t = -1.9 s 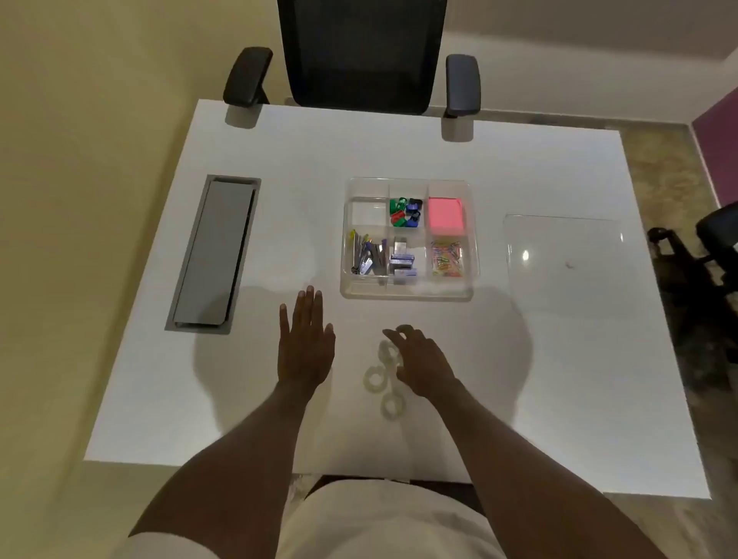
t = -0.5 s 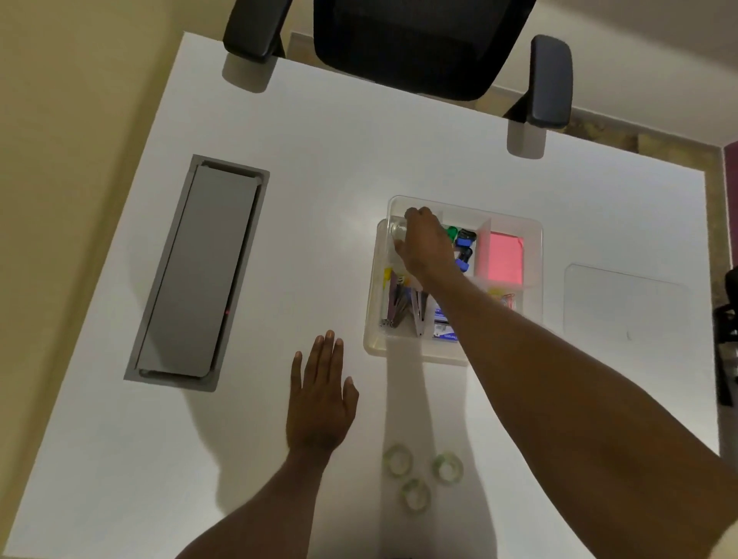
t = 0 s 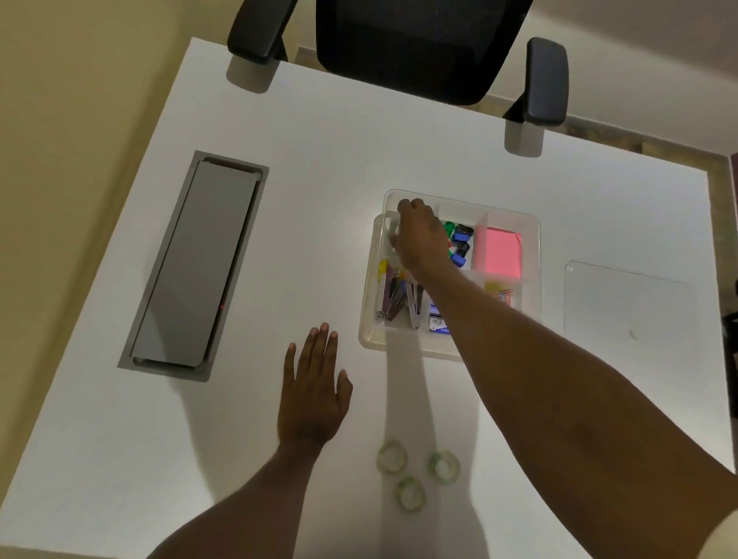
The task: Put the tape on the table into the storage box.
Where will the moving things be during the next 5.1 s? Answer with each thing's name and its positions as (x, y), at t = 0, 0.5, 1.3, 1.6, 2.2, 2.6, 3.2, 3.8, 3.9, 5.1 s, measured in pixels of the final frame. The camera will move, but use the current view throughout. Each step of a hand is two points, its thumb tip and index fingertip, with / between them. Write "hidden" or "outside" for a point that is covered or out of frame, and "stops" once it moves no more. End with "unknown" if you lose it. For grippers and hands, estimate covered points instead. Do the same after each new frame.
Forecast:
clear tape roll: (392, 458) (392, 458) (396, 437) (416, 336) (401, 234) (399, 237) (398, 248) stops
clear tape roll: (443, 467) (443, 467) (443, 467) (443, 467) (443, 467) (443, 467) (443, 467) (444, 467) (441, 449) (414, 224)
right hand: (404, 230)/(404, 216) (393, 376)/(400, 365) (385, 450)/(398, 417) (406, 348)/(419, 319) (397, 240)/(411, 223) (398, 242)/(412, 224) (418, 402)/(421, 389) (436, 485)/(443, 450) (433, 468)/(441, 433) (430, 234)/(426, 215)

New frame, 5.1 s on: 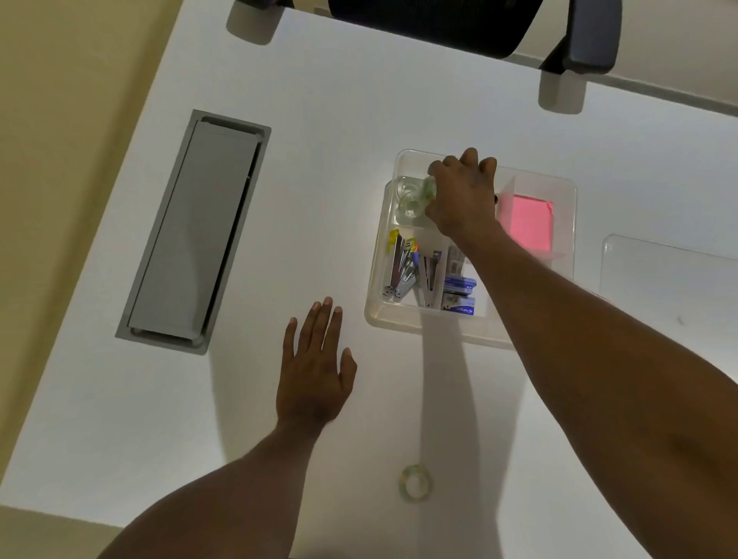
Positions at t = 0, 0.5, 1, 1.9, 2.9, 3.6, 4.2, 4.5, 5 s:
clear tape roll: (415, 483) (415, 483) (415, 483) (414, 453) (435, 199) (419, 205) (423, 206) (423, 206) (420, 213)
right hand: (447, 200)/(443, 178) (441, 218)/(439, 202) (426, 350)/(429, 344) (399, 464)/(415, 429) (421, 207)/(445, 188) (436, 187)/(404, 176) (428, 190)/(403, 178) (427, 190)/(415, 183) (429, 219)/(395, 198)

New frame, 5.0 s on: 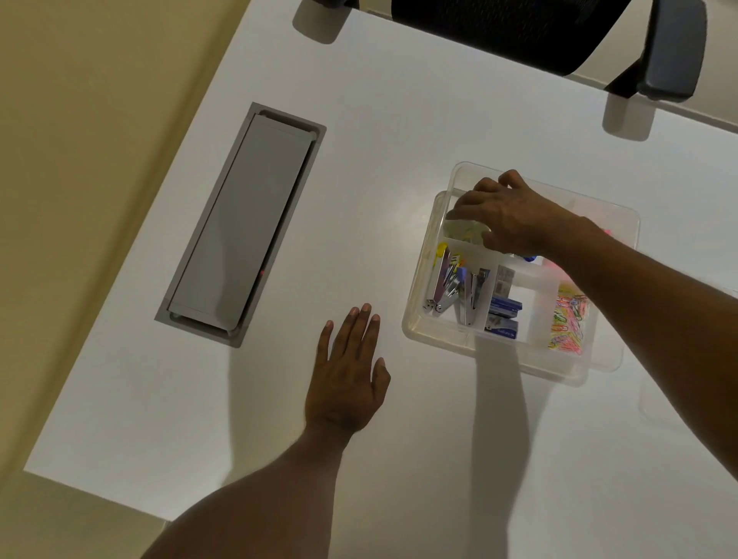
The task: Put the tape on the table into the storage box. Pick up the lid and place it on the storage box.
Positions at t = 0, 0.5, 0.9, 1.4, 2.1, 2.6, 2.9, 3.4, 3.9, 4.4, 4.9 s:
clear tape roll: (468, 228) (466, 230) (467, 230) (473, 223) (486, 213) stops
left hand: (380, 358)/(371, 315) (381, 357)/(371, 316) (381, 357)/(371, 317) (381, 357)/(372, 316) (380, 358)/(372, 315) (378, 358)/(371, 315) (379, 362)/(372, 320) (384, 442)/(380, 382) (402, 475)/(398, 426) (602, 480)/(579, 444) (693, 444)/(663, 418)
right hand: (480, 235)/(447, 210) (471, 239)/(452, 223) (480, 241)/(456, 232) (476, 233)/(468, 223) (504, 224)/(506, 205) (493, 326)/(494, 303) (475, 423)/(477, 393) (456, 528)/(474, 463) outside/(542, 546) outside/(734, 512) outside

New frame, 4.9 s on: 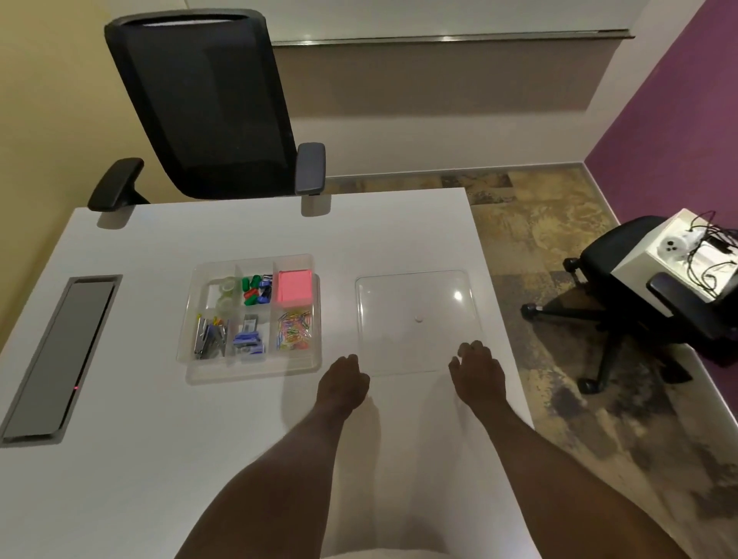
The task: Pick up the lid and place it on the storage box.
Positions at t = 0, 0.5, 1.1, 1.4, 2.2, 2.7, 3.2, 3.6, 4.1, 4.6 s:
clear plastic lid: (419, 320) (419, 319) (427, 324) (426, 338) (361, 300) (285, 260) (241, 288) (255, 304) stops
left hand: (360, 372)/(354, 365) (369, 337)/(353, 330) (381, 332)/(365, 328) (369, 331)/(361, 332) (269, 298)/(283, 291) (170, 270)/(189, 266) (140, 288)/(149, 281) (167, 317)/(169, 315) (181, 318)/(182, 316) (183, 310)/(185, 312)
right hand: (457, 353)/(462, 350) (462, 320)/(475, 311) (469, 321)/(487, 317) (473, 322)/(488, 318) (428, 305)/(434, 310) (361, 287)/(361, 277) (294, 293)/(303, 291) (302, 305)/(315, 300) (306, 301)/(311, 301) (309, 295)/(315, 295)

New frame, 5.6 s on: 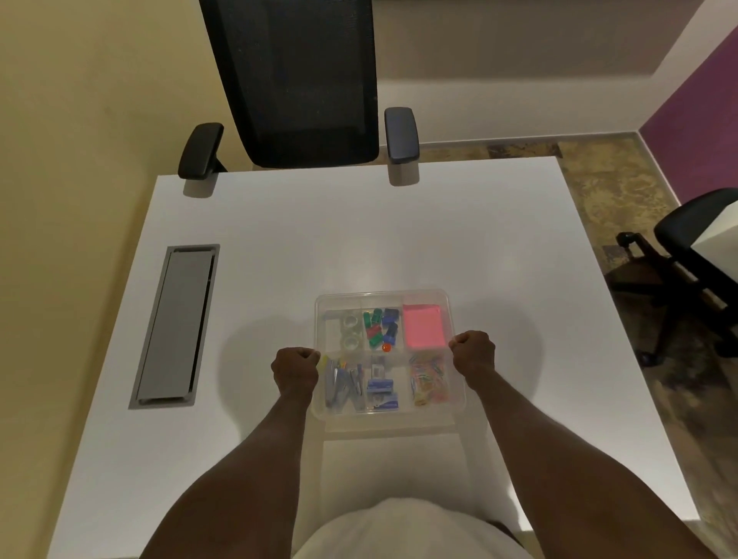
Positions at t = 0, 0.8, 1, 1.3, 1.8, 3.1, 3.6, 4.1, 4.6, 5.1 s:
left hand: (316, 357)/(316, 360) (417, 349)/(391, 298) (418, 349)/(391, 298) (412, 330)/(388, 297) (322, 296)/(324, 313) (407, 332)/(391, 298) (408, 332)/(392, 299) (369, 336)/(347, 314) (312, 373)/(321, 389) (315, 368)/(320, 383)
right hand: (456, 345)/(455, 346) (429, 319)/(441, 288) (428, 316)/(440, 289) (434, 299)/(436, 292) (436, 283)/(435, 301) (457, 347)/(449, 367) (452, 366)/(462, 355) (388, 384)/(403, 354) stops

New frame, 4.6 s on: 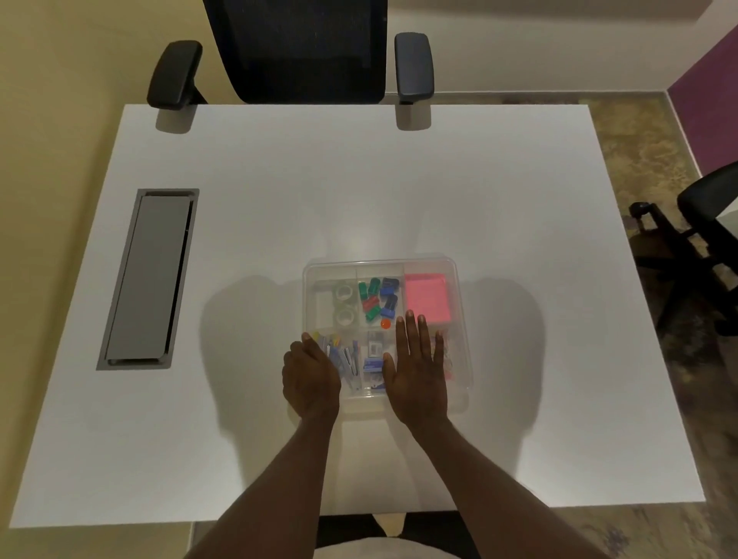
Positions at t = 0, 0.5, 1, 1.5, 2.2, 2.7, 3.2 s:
clear plastic lid: (385, 325) (386, 322) (387, 323) (388, 325) (383, 284) (372, 227) (371, 222)
clear compartment storage box: (384, 334) (384, 334) (384, 334) (385, 332) (380, 296) (371, 244) (370, 238)
left hand: (302, 337)/(312, 355) (306, 332)/(311, 349) (357, 345)/(334, 314) (404, 386)/(378, 339) (395, 336)/(372, 294) (384, 273)/(364, 238) (378, 270)/(360, 237)
right hand: (387, 352)/(404, 321) (386, 352)/(404, 321) (399, 357)/(414, 321) (405, 384)/(417, 340) (397, 333)/(409, 294) (384, 272)/(397, 236) (387, 267)/(396, 234)

